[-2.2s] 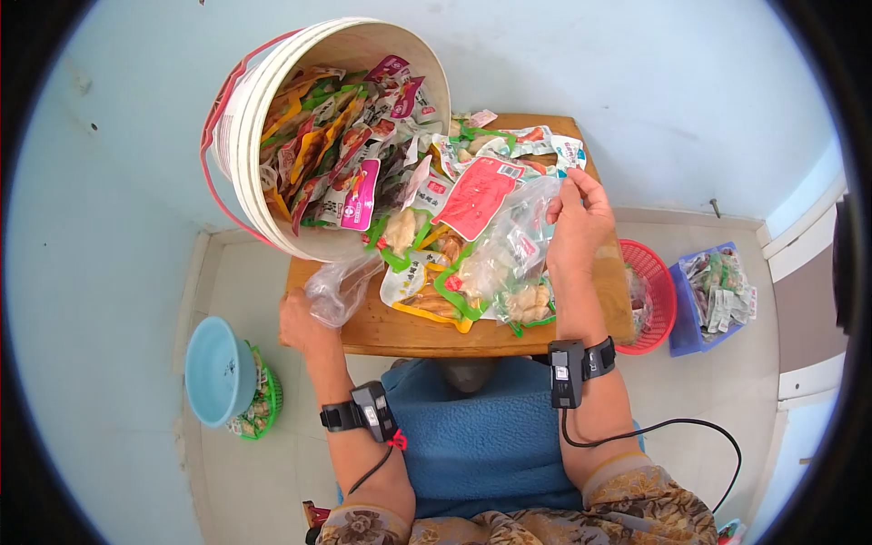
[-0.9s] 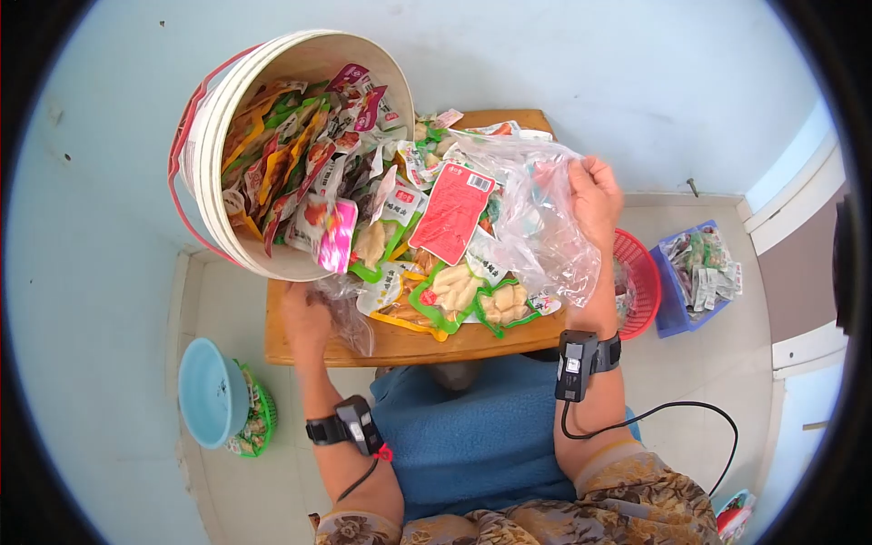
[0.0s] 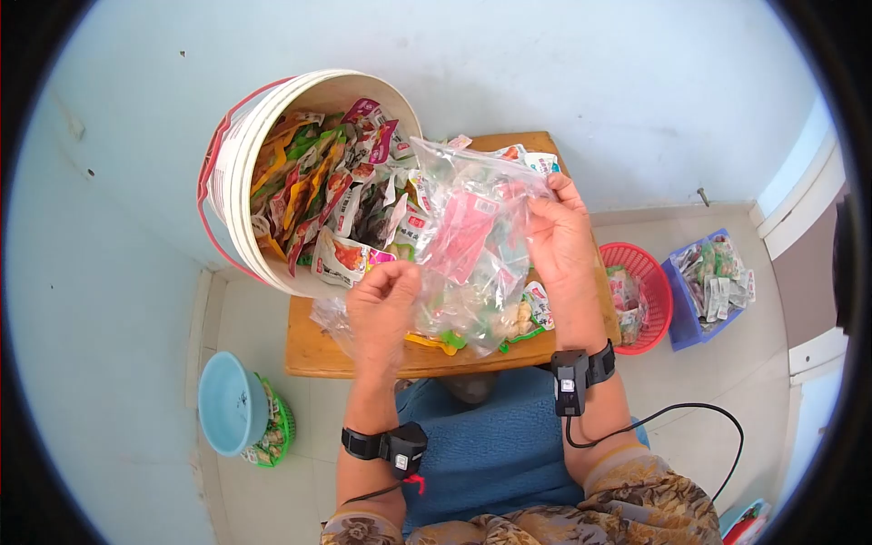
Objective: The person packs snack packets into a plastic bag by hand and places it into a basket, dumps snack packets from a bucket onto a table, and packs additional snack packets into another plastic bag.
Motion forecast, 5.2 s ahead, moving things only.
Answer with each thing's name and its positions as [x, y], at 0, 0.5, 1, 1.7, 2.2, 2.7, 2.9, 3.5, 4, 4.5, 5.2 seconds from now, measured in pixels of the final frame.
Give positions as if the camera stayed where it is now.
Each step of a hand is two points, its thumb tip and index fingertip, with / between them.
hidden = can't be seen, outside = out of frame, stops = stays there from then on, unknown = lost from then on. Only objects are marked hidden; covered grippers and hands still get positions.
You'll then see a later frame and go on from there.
clear zip plastic bag: [473, 243] [464, 282] [434, 314] [450, 297] [411, 299] [436, 268] [433, 261] [353, 335] [334, 322] [341, 314] [337, 309]
left hand: [405, 270]/[407, 265] [387, 293]/[383, 294] [361, 294]/[367, 292] [279, 301]/[296, 298] [305, 299]/[313, 291] [349, 289]/[366, 276] [328, 291]/[336, 293] [217, 372]/[212, 373] [429, 352]/[402, 321] [394, 335]/[387, 317] [377, 319]/[380, 327]
right hand: [530, 201]/[549, 180] [533, 225]/[509, 225] [472, 232]/[473, 238] [503, 215]/[503, 220] [490, 221]/[491, 232] [520, 183]/[510, 190] [538, 189]/[529, 195] [438, 246]/[440, 259] [400, 254]/[408, 277] [403, 249]/[397, 261] [385, 291]/[389, 297]

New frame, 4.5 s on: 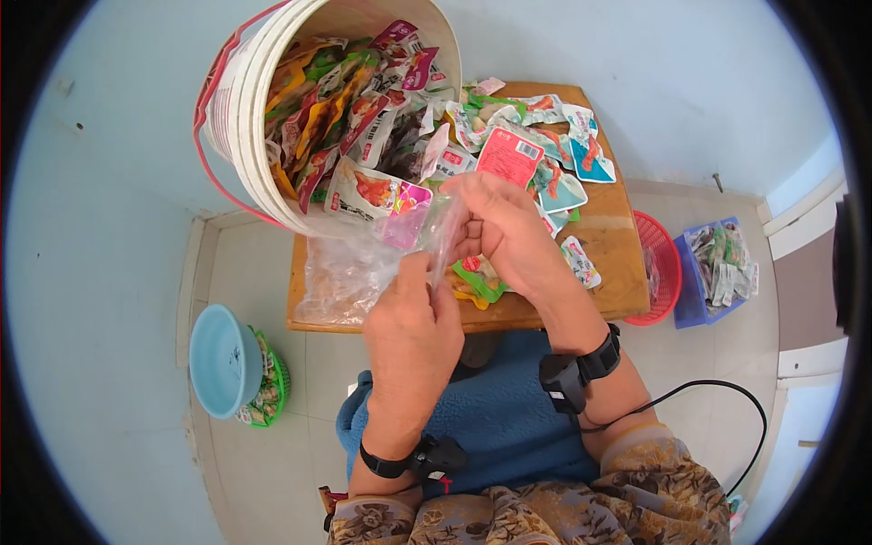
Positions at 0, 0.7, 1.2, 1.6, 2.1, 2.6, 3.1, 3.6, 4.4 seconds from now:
clear zip plastic bag: [375, 259] [371, 252] [373, 251] [363, 262] [367, 315] [373, 304] [377, 306] [356, 290] [344, 298]
white and magenta snack packet: [379, 200] [379, 200] [379, 200] [379, 200] [379, 200] [379, 200] [375, 201] [401, 197] [472, 247]
left hand: [436, 285]/[431, 263] [424, 265]/[423, 275] [450, 285]/[431, 261] [448, 275]/[429, 247] [303, 324]/[297, 308] [359, 292]/[347, 289] [368, 275]/[358, 289] [325, 279]/[317, 284] [421, 231]/[416, 237]
right hand: [462, 181]/[448, 197] [434, 231]/[436, 239] [447, 225]/[445, 231] [440, 243]/[436, 244] [438, 260]/[433, 247] [429, 265]/[419, 260] [421, 220]/[432, 219] [428, 198]/[433, 198] [492, 230]/[482, 223]

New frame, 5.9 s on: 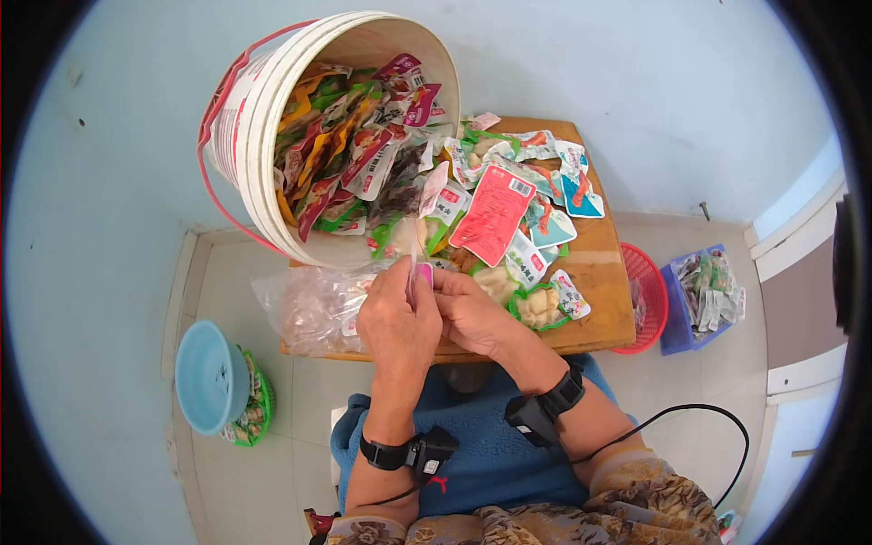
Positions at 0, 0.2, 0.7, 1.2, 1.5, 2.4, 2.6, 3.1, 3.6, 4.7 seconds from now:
white and magenta snack packet: [375, 297] [366, 301] hidden hidden hidden [424, 303] [425, 302] [349, 301] [348, 301] [337, 304]
red snack packet: [492, 213] [492, 213] [504, 208] [538, 182] [560, 176] [540, 176] stops
white and magenta snack packet: [365, 158] [365, 158] [365, 158] [365, 158] [365, 158] [365, 158] [365, 158] [365, 158] [376, 156] [468, 289]
left hand: [419, 274]/[408, 260] [427, 287]/[419, 262] [412, 277]/[406, 261] [421, 273]/[413, 267] [420, 274]/[413, 268] [405, 295]/[394, 267] [407, 285]/[397, 276] [406, 275]/[396, 284] [406, 277]/[397, 279] [404, 279]/[396, 271]
right hand: [414, 290]/[400, 282] [408, 319]/[403, 311] [470, 246]/[481, 234] [534, 202]/[536, 191] [575, 182]/[563, 175] [536, 196]/[587, 175] [541, 199]/[571, 180] [419, 159]/[435, 160] [391, 146]/[410, 146] [491, 248]/[493, 253]

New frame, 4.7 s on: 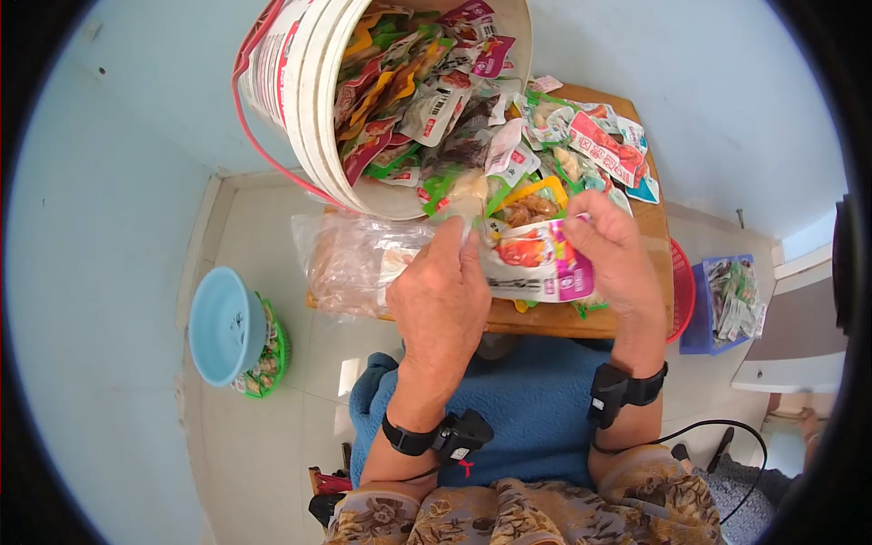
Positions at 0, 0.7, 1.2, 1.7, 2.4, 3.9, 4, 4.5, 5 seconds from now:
clear zip plastic bag: [368, 262] [362, 264] [356, 261] [342, 268] [352, 279] [363, 268] [362, 268] [371, 261] [374, 262]
white and magenta snack packet: [401, 264] [388, 300] [386, 301] [375, 304] [386, 318] [368, 309] [363, 308] [346, 290] [348, 292]
white and magenta snack packet: [537, 260] [405, 264] [398, 257] [381, 266] [360, 278] [365, 256] [364, 256] [352, 251] [353, 250]
left hand: [470, 240]/[460, 230] [487, 256]/[479, 252] [473, 260]/[464, 237] [461, 256]/[458, 241] [469, 267]/[469, 254] [466, 269]/[463, 253] [455, 272]/[451, 250] [403, 323]/[389, 286] [401, 323]/[388, 299]
right hand: [567, 220]/[566, 225] [451, 254]/[438, 228] [453, 246]/[451, 222] [452, 303]/[449, 264] [368, 287]/[365, 252] [424, 300]/[414, 271] [421, 299]/[411, 272] [398, 282]/[390, 254] [403, 281]/[404, 260]

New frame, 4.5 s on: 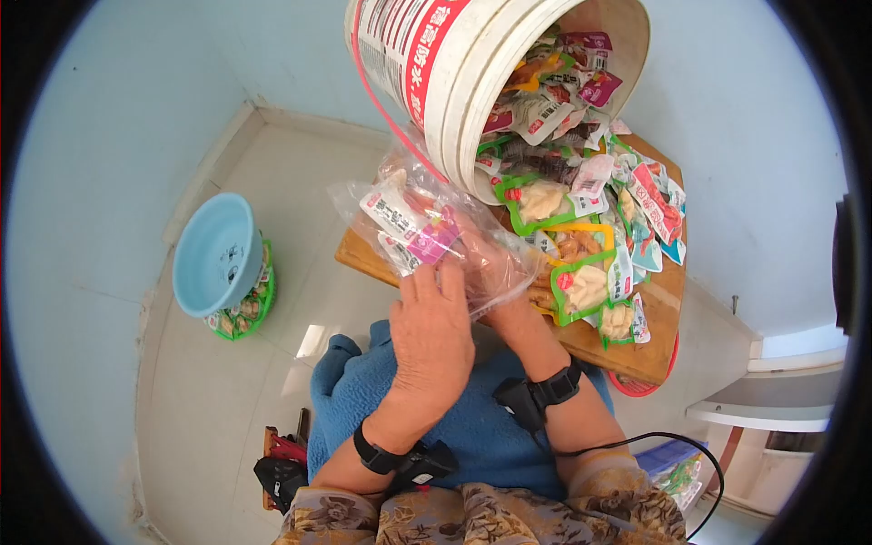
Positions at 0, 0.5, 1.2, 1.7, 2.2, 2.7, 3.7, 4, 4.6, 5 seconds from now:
clear zip plastic bag: [433, 234] [431, 236] [429, 230] [432, 239] [426, 233] [423, 231] [400, 236] [402, 236] [413, 248] [408, 243]
white and magenta snack packet: [403, 256] [396, 259] [392, 250] [399, 248] [390, 246] [387, 248] [374, 251] [372, 250] [374, 248] [355, 235]
white and magenta snack packet: [411, 218] [410, 218] [407, 213] [442, 223] [443, 224] [441, 222] [411, 221] [411, 221] [415, 218] [393, 204]
left hand: [452, 307]/[453, 266] [442, 306]/[438, 278] [442, 297]/[440, 268] [440, 305]/[438, 284] [431, 297]/[427, 288] [435, 289]/[431, 279] [478, 296]/[481, 273] [457, 302]/[455, 270] [433, 338]/[430, 342] [437, 349]/[432, 349]
right hand: [448, 264]/[450, 234] [452, 265]/[458, 244] [446, 226]/[455, 229] [481, 247]/[487, 245] [486, 254]/[494, 251] [485, 254]/[487, 247] [434, 288]/[411, 270] [433, 283]/[413, 258] [409, 293]/[398, 257] [395, 275]/[381, 249]

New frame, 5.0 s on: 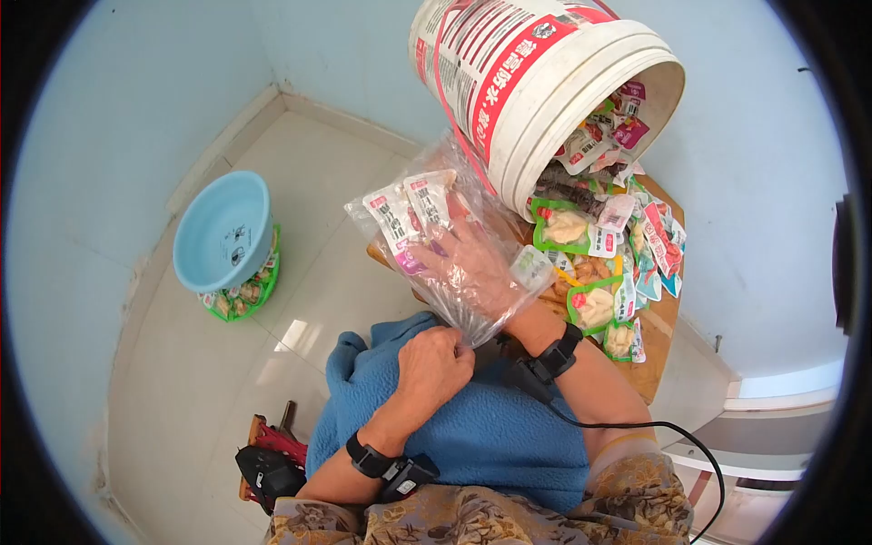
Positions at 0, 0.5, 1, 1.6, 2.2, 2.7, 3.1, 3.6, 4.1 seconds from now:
clear zip plastic bag: [447, 245] [453, 247] [466, 228] [463, 224] [459, 225] [464, 225] [455, 226] [442, 225] [444, 227]
white and magenta snack packet: [396, 230] [407, 231] [430, 229] [425, 225] [421, 226] [431, 228] [419, 226] [409, 229] [408, 229]
white and magenta snack packet: [437, 207] [449, 207] [474, 208] [469, 205] [465, 206] [473, 209] [463, 208] [455, 211] [451, 208]
white and purple snack packet: [583, 147] [583, 147] [583, 147] [590, 137] [610, 169] [586, 300] [553, 283] [549, 269] [550, 273]
left hand: [461, 349]/[455, 349] [466, 360]/[442, 361] [545, 277]/[542, 268] [549, 281]/[538, 277] [545, 273]/[537, 272] [537, 263]/[537, 250] [549, 269]/[547, 246] [536, 256]/[523, 265] [532, 246]/[523, 263]
right hand: [429, 274]/[420, 247] [452, 277]/[443, 246] [510, 314]/[501, 289] [588, 168]/[584, 149] [672, 164]/[673, 152] [630, 252]/[626, 248] [559, 256]/[560, 248] [584, 250]/[606, 222] [567, 305]/[563, 296]

